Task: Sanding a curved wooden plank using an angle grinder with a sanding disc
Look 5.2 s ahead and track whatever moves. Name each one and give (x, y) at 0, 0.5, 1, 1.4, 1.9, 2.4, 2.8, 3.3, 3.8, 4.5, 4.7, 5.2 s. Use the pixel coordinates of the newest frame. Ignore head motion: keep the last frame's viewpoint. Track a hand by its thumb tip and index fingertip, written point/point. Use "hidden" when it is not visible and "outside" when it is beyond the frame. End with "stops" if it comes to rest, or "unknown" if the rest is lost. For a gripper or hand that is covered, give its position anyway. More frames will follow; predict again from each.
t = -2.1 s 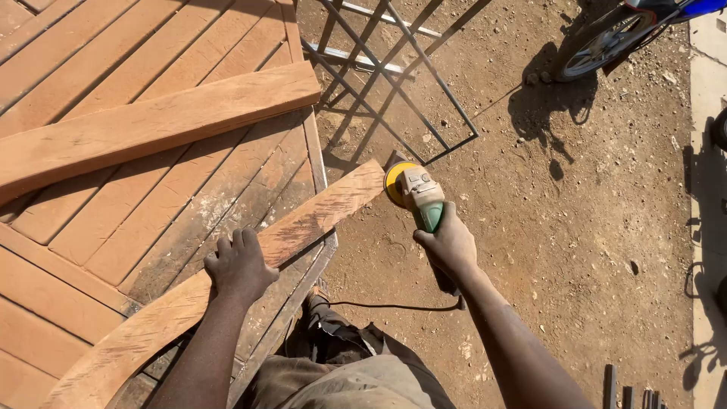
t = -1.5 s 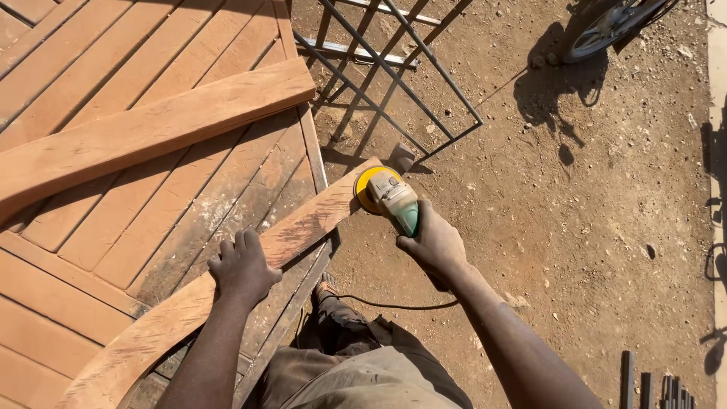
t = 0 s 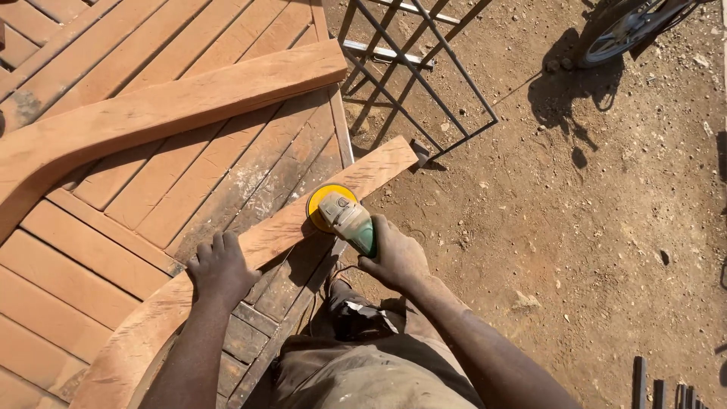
green angle grinder with yellow sanding disc: (352, 225) (366, 221) (417, 188) (331, 229) (424, 173) (407, 170) (399, 177) (446, 152) (283, 250) (357, 220) (293, 260) (379, 210)
left hand: (260, 271)/(234, 247) (260, 270)/(234, 245) (259, 271)/(233, 245) (258, 273)/(235, 245) (253, 270)/(235, 246) (257, 272)/(235, 246) (256, 271)/(234, 245) (259, 270)/(235, 245) (179, 322)/(134, 305) (171, 325)/(138, 309) stops
right hand: (360, 259)/(373, 223) (364, 259)/(387, 226) (409, 216)/(434, 193) (340, 266)/(352, 224) (413, 201)/(439, 179) (404, 201)/(425, 174) (397, 210)/(417, 182) (432, 182)/(458, 161) (289, 289)/(306, 250) (343, 254)/(371, 231) (299, 301)/(317, 260) (365, 240)/(394, 223)

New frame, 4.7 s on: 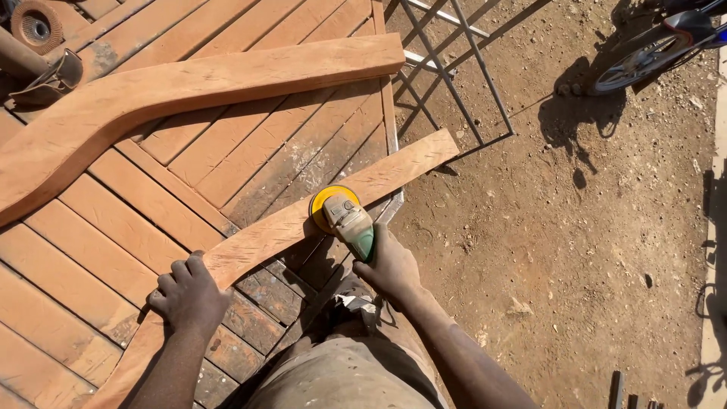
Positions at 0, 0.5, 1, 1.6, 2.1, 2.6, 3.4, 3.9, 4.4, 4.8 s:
green angle grinder with yellow sanding disc: (353, 228) (434, 191) (339, 227) (297, 266) (415, 217) (327, 241) (336, 228) (444, 178) (410, 176) (494, 143)
curved wooden plank: (225, 264) (225, 263) (221, 265) (217, 269) (222, 267) (222, 265) (222, 265) (225, 263) (199, 288) (197, 294)
left hand: (226, 281)/(195, 261) (225, 284)/(197, 259) (220, 287)/(197, 263) (214, 292)/(196, 259) (214, 290)/(198, 258) (224, 290)/(199, 261) (216, 290)/(199, 261) (224, 287)/(201, 266) (258, 248)/(249, 228) (260, 247)/(247, 227)
right hand: (358, 266)/(374, 231) (418, 217)/(445, 205) (342, 266)/(361, 232) (309, 310)/(323, 261) (398, 245)/(428, 230) (331, 281)/(349, 242) (342, 268)/(358, 230) (430, 206)/(456, 190) (412, 211)/(429, 183) (497, 142)/(507, 150)

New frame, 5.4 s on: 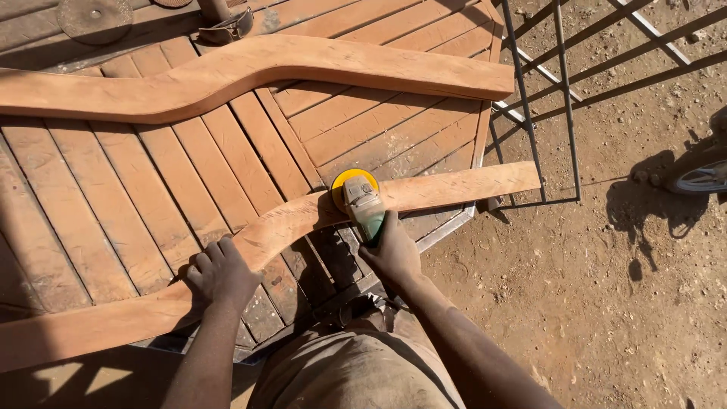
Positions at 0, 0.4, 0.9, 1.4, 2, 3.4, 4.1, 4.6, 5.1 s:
green angle grinder with yellow sanding disc: (367, 211) (390, 209) (371, 204) (389, 211) (269, 243) (449, 228) (498, 211) (497, 193) (230, 261)
curved wooden plank: (259, 242) (254, 243) (254, 245) (251, 246) (236, 259) (241, 258) (246, 256) (243, 260) (186, 302)
left hand: (258, 268)/(229, 248) (246, 265)/(230, 250) (242, 268)/(231, 250) (242, 268)/(226, 251) (245, 293)/(208, 258) (230, 288)/(211, 270) (248, 297)/(201, 272) (236, 285)/(213, 267) (143, 323)/(135, 297)
right hand: (362, 251)/(386, 223) (382, 243)/(409, 221) (360, 237)/(386, 219) (379, 244)/(407, 222) (279, 284)/(294, 244) (436, 256)/(464, 240) (481, 236)/(506, 229) (477, 213)/(510, 205) (240, 303)/(258, 261)

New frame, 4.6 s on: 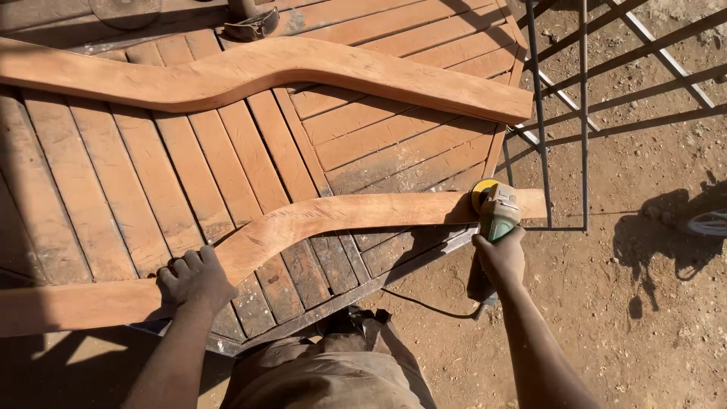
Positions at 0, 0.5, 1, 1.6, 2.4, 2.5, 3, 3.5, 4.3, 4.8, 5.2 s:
green angle grinder with yellow sanding disc: (498, 219) (225, 258) (340, 229) (215, 270) (209, 285) (196, 297) (290, 268) (239, 288) (338, 267) (234, 329) (293, 303)
curved wooden plank: (239, 256) (178, 291) (175, 291) (168, 293) (159, 297) (155, 299) (164, 295) (131, 306) (217, 291) (206, 291) (217, 288)
left hand: (228, 280)/(209, 260) (134, 307)/(129, 280) (123, 301)/(126, 288) (118, 301)/(121, 290) (117, 304)/(121, 290) (119, 302)/(122, 291) (122, 300)/(127, 286) (43, 307)/(37, 310) (90, 340)/(66, 304) (82, 343)/(60, 307) (74, 345)/(52, 310)
right hand: (475, 237)/(510, 233) (229, 300)/(252, 260) (321, 255)/(355, 246) (232, 314)/(243, 264) (207, 330)/(235, 287) (206, 343)/(223, 295) (272, 307)/(310, 282) (230, 336)/(264, 297) (325, 303)/(352, 279) (245, 369)/(261, 334) (276, 340)/(306, 320)

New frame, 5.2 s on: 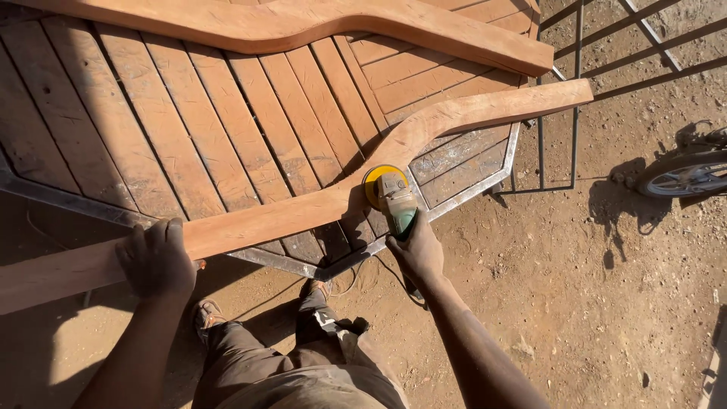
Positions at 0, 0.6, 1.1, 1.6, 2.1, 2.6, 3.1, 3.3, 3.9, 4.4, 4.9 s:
green angle grinder with yellow sanding disc: (399, 207) (189, 270) (183, 275) (204, 253) (163, 260) outside outside outside (230, 286) (165, 298) (113, 288)
curved wooden plank: (312, 209) (261, 225) (257, 223) (263, 222) (260, 221) (230, 226) (226, 224) (235, 221) (252, 220) (257, 198) (284, 170)
left hand: (189, 262)/(176, 224) (30, 305)/outside outside outside outside outside outside outside outside outside outside
right hand: (388, 238)/(409, 222) (189, 314)/(218, 282) (169, 318)/(199, 299) (191, 295)/(223, 272) (149, 306)/(191, 270) outside/(1, 314) outside outside (194, 313)/(251, 301) (113, 329)/(175, 320) (63, 327)/(108, 319)

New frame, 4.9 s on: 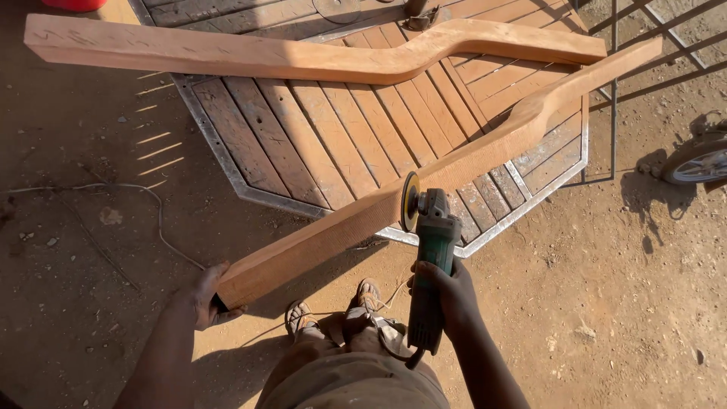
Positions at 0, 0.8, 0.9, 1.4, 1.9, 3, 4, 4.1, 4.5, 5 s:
green angle grinder with yellow sanding disc: (435, 239) (445, 220) (410, 226) (362, 241) (311, 273) (270, 284) (297, 268) (265, 281) (282, 286) (373, 250)
curved wooden plank: (460, 166) (462, 152) (451, 156) (437, 170) stops
left hand: (231, 262)/(230, 290) (224, 266)/(233, 274) (205, 267)/(232, 269) (238, 310)/(251, 310) (333, 286)/(344, 300) (269, 311)/(301, 310) (302, 293)/(316, 293) (262, 305)/(293, 312) (290, 303)/(318, 314) (378, 267)/(385, 290)
right hand: (416, 264)/(421, 264) (435, 251)/(423, 238) (402, 259)/(393, 264) (342, 279)/(370, 267) (318, 304)/(329, 292) (277, 314)/(301, 292) (300, 298)/(320, 281) (282, 306)/(296, 288) (297, 311)/(311, 294) (370, 281)/(392, 270)

